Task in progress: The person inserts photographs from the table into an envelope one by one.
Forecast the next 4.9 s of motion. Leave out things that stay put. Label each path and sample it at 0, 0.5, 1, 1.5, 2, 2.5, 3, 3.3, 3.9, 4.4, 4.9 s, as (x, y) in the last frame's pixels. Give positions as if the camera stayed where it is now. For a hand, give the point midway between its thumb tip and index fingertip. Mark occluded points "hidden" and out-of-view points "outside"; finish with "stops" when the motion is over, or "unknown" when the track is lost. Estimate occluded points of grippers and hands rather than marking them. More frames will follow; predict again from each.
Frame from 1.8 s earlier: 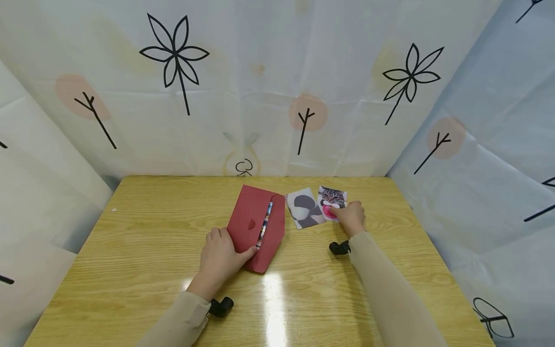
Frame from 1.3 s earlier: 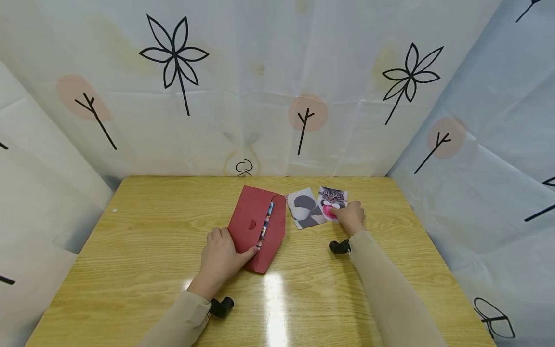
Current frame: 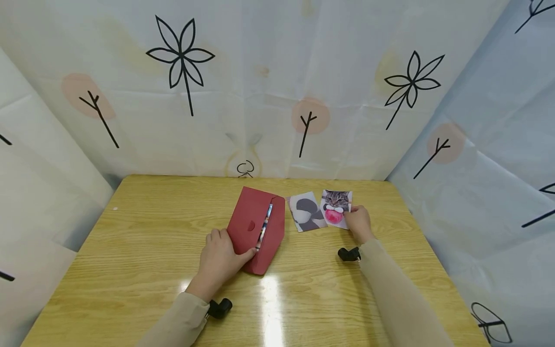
cat photo with pink ball: (336, 208) (346, 199) (343, 187) (323, 188) (307, 193) (293, 204) (286, 212) (281, 219) (276, 225) (273, 223) (271, 225)
right hand: (348, 213) (360, 203) (359, 193) (337, 193) (321, 199) (306, 211) (299, 220) (295, 224) (289, 225) (282, 225) (273, 227)

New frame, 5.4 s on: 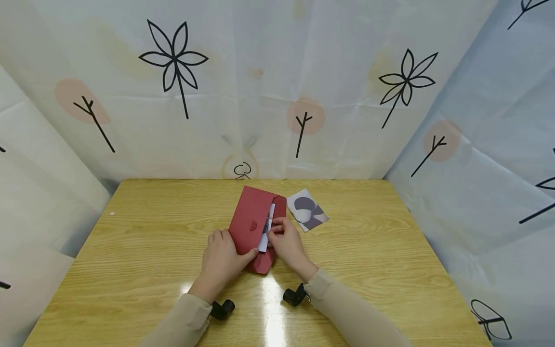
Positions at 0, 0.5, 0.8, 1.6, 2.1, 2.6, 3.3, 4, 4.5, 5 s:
right hand: (268, 228) (266, 229) (271, 226) (303, 208) (315, 207) (318, 209) (316, 214) (316, 219) (314, 216) (316, 214)

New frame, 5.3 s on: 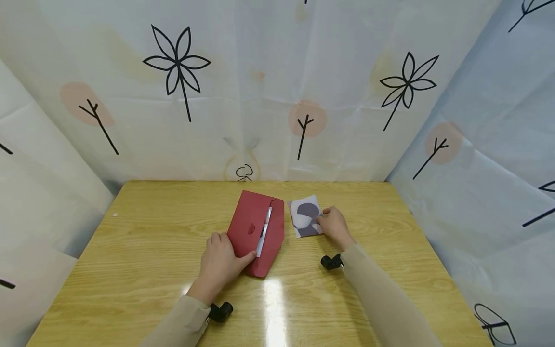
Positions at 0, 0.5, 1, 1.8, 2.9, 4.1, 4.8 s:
gray and white abstract photo: (307, 216) (308, 216) (309, 208) (295, 212) (278, 224) (266, 228) (261, 229)
right hand: (319, 216) (320, 218) (322, 213) (309, 217) (291, 228) (266, 230) (271, 227)

